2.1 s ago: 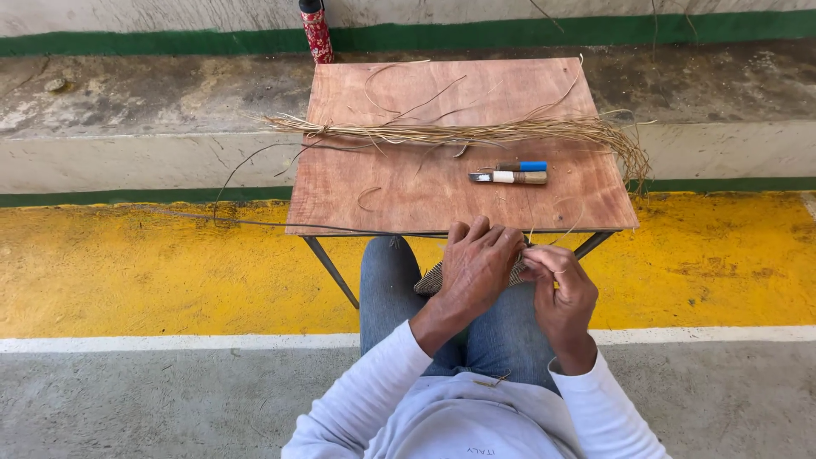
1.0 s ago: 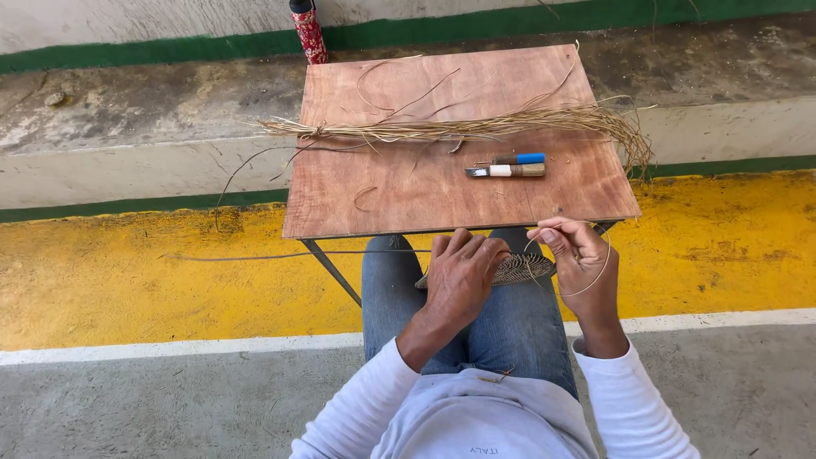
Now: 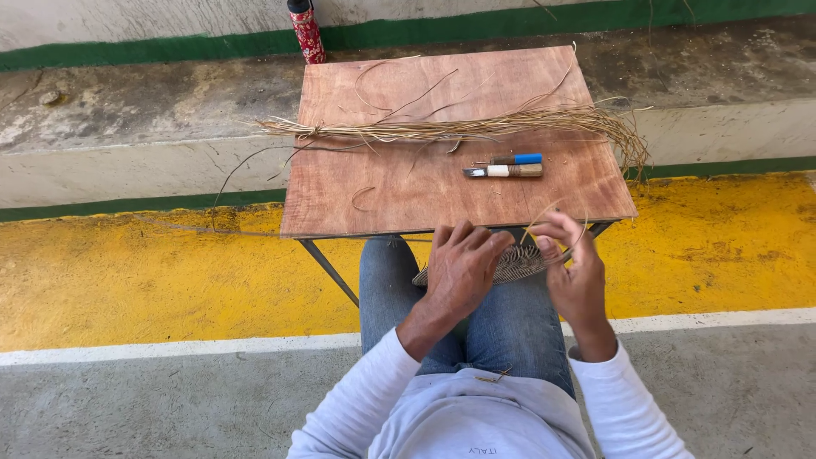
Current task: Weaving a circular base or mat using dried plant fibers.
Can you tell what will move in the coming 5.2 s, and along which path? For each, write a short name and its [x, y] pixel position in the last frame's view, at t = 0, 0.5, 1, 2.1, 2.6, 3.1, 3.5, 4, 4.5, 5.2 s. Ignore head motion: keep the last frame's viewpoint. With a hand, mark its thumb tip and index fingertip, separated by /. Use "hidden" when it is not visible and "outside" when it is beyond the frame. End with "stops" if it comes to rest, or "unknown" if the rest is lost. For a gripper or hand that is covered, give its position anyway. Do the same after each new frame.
thin pale weaving strand: [569, 212] [569, 220] [564, 199] [551, 303] [581, 275] [576, 268] [566, 200] [548, 196] [523, 210] [609, 282]
left hand: [505, 251]/[509, 238] [511, 244]/[505, 237] [512, 249]/[507, 242] [506, 257]/[509, 244] [505, 260]/[504, 248] [508, 259]/[504, 247] [510, 238]/[517, 227] [513, 259]/[542, 234] [511, 253]/[529, 231] [512, 256]/[530, 236]
right hand: [533, 244]/[542, 223] [537, 262]/[542, 257] [522, 258]/[522, 250] [584, 233]/[577, 216] [540, 232]/[540, 228] [528, 245]/[521, 244] [546, 241]/[552, 229] [542, 220]/[545, 221] [526, 246]/[532, 238] [727, 295]/[723, 306]

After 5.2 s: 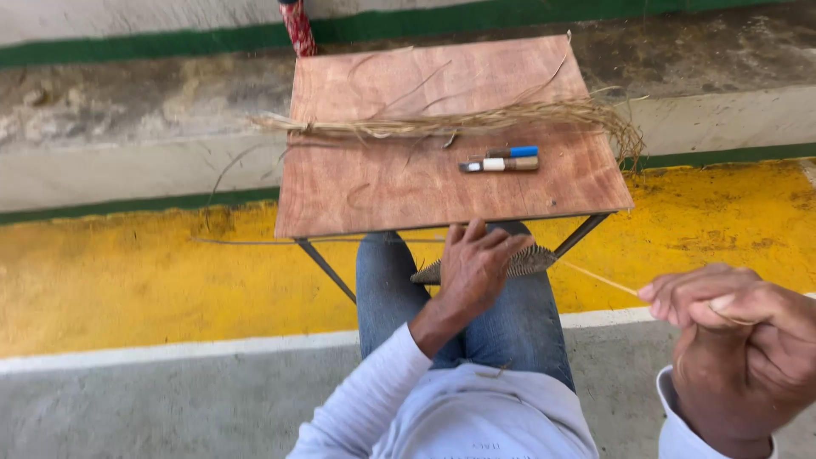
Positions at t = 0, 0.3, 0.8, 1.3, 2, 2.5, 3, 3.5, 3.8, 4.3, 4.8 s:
thin pale weaving strand: [606, 282] [550, 295] [576, 265] [559, 275] [559, 291] [548, 296] [556, 210] [547, 205] [546, 224] [594, 271] [571, 265]
left hand: [508, 255]/[526, 235] [512, 255]/[511, 244] [506, 254]/[507, 243] [506, 262]/[505, 250] [493, 293]/[469, 286] [498, 285]/[479, 278] [513, 238]/[508, 235] [517, 238]/[512, 233] [517, 240]/[512, 236] [519, 245]/[513, 239] [506, 252]/[509, 242]
right hand: [723, 295]/[719, 306] [597, 227]/[589, 215] [542, 232]/[542, 226] [533, 244]/[523, 245] [527, 300]/[523, 283] [530, 291]/[530, 279] [533, 256]/[538, 245] [525, 245]/[532, 240] [553, 249]/[559, 246] [669, 251]/[674, 248] [546, 229]/[544, 222]

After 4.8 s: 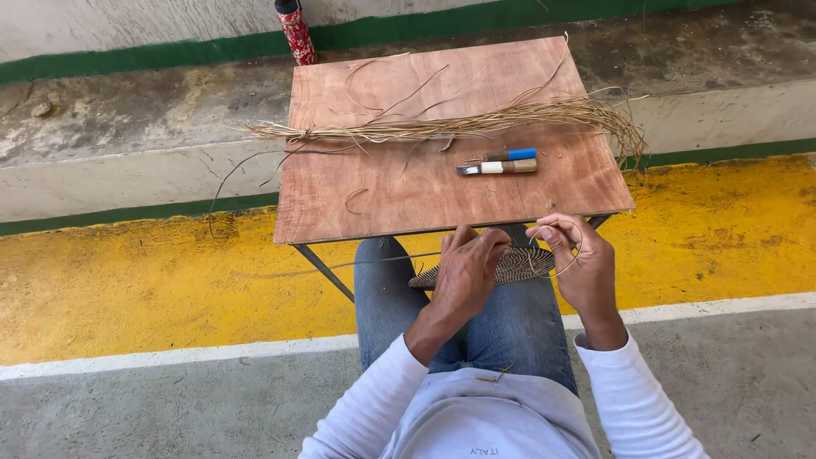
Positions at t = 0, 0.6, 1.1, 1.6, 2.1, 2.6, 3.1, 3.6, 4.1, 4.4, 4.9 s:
thin pale weaving strand: [570, 263] [565, 268] [567, 243] [565, 242] [557, 210] [552, 232] [587, 263] [568, 255] [565, 259] [551, 256] [552, 214]
left hand: [505, 252]/[508, 242] [506, 255]/[508, 248] [508, 261]/[511, 252] [509, 257]/[511, 247] [517, 245]/[516, 240] [516, 249]/[518, 239] [522, 250]/[516, 246] [510, 252]/[513, 244] [511, 253]/[511, 246] [512, 253]/[514, 242] [518, 248]/[529, 236]
right hand: [544, 228]/[542, 221] [535, 241]/[529, 239] [535, 245]/[525, 250] [534, 248]/[527, 248] [527, 251]/[534, 244] [533, 257]/[537, 241] [643, 238]/[641, 239] [548, 228]/[548, 220] [537, 236]/[537, 230] [534, 237]/[527, 239] [542, 235]/[551, 230]

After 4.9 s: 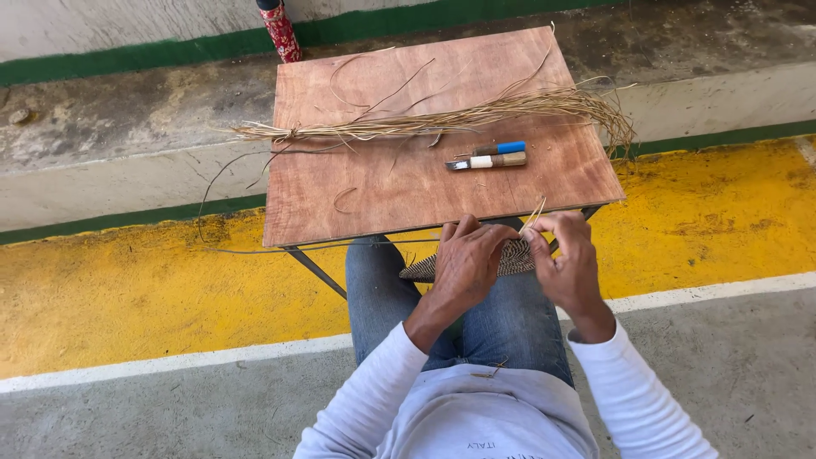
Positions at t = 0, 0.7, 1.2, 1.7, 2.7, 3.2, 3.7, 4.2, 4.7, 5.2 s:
thin pale weaving strand: [537, 210] [506, 212] [510, 214] [512, 256] [563, 253] [552, 257] [549, 266] stops
left hand: [504, 246]/[514, 234] [496, 250]/[513, 230] [496, 252]/[516, 230] [497, 253]/[516, 231] [497, 255]/[499, 245] [497, 257]/[499, 248] [499, 259]/[500, 251] [501, 260]/[499, 252] [503, 265]/[500, 257] [502, 270]/[498, 262]
right hand: [527, 232]/[536, 226] [507, 246]/[512, 238] [528, 247]/[530, 237] [545, 248]/[545, 247] [537, 227]/[539, 222] [531, 235]/[532, 229] [519, 245]/[518, 240] [519, 246]/[513, 247] [518, 256]/[515, 258] [517, 263]/[513, 265]

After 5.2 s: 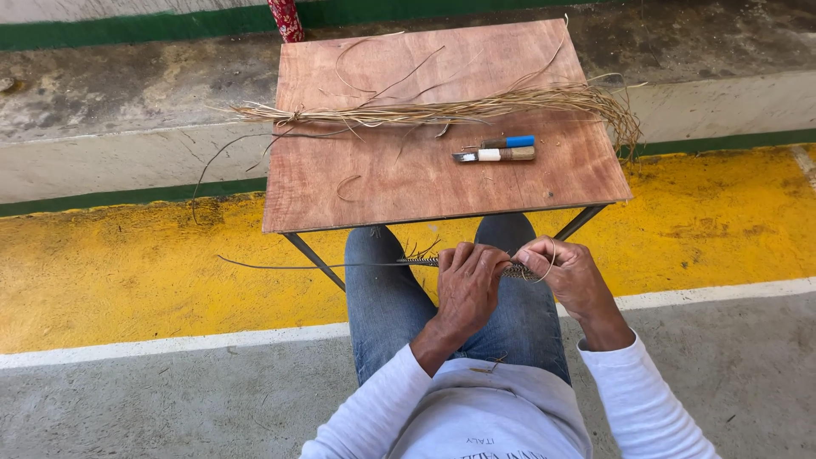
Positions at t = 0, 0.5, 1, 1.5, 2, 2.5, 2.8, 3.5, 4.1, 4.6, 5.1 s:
thin pale weaving strand: [551, 264] [538, 272] [556, 195] [554, 196] [550, 192] [528, 202] [530, 200] [533, 210] [521, 269] [562, 242] [562, 264]
left hand: [509, 265]/[506, 257] [518, 263]/[514, 255] [519, 235]/[517, 228] [518, 232]/[516, 224] [513, 246]/[530, 226] [514, 238]/[533, 220] [515, 241]/[533, 221] [516, 245]/[533, 222] [517, 247]/[535, 229] [516, 250]/[520, 240] [516, 258]/[515, 246]
right hand: [523, 259]/[519, 260] [530, 258]/[525, 258] [531, 239]/[540, 233] [526, 276]/[535, 270] [538, 207]/[544, 206] [539, 233]/[544, 227] [527, 238]/[534, 231] [522, 257]/[532, 245] [524, 305]/[508, 298] [572, 226]/[575, 210] [546, 235]/[550, 228]

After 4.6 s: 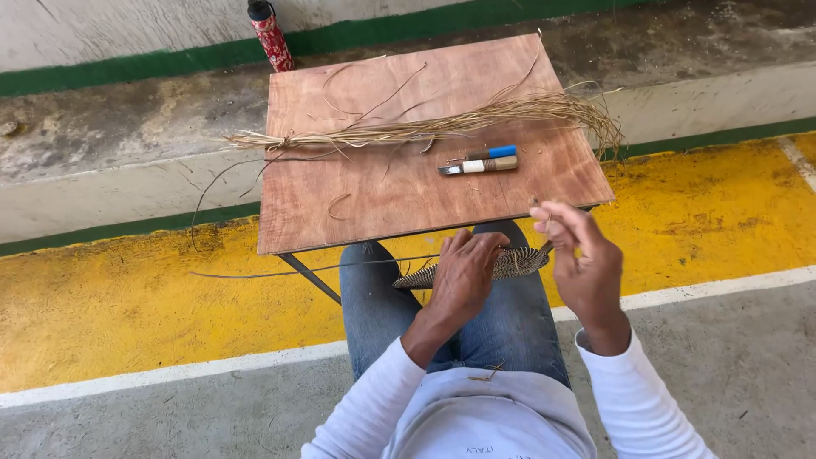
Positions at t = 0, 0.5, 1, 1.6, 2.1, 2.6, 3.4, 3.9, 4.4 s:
thin pale weaving strand: [542, 242] [546, 264] [548, 272] [549, 269] [558, 268] [543, 257] [529, 225] [530, 215] [538, 232]
left hand: [502, 253]/[505, 243] [502, 260]/[500, 249] [494, 269]/[513, 248] [506, 270]/[506, 259] [506, 274]/[506, 262] [509, 263]/[512, 249] [504, 264]/[531, 241] [515, 255]/[532, 231] [515, 251]/[516, 243]
right hand: [551, 227]/[552, 210] [529, 237]/[533, 229] [527, 246]/[528, 240] [521, 257]/[522, 257] [526, 260]/[520, 262] [529, 253]/[522, 250] [531, 231]/[535, 228] [527, 255]/[534, 249] [526, 258]/[531, 248]

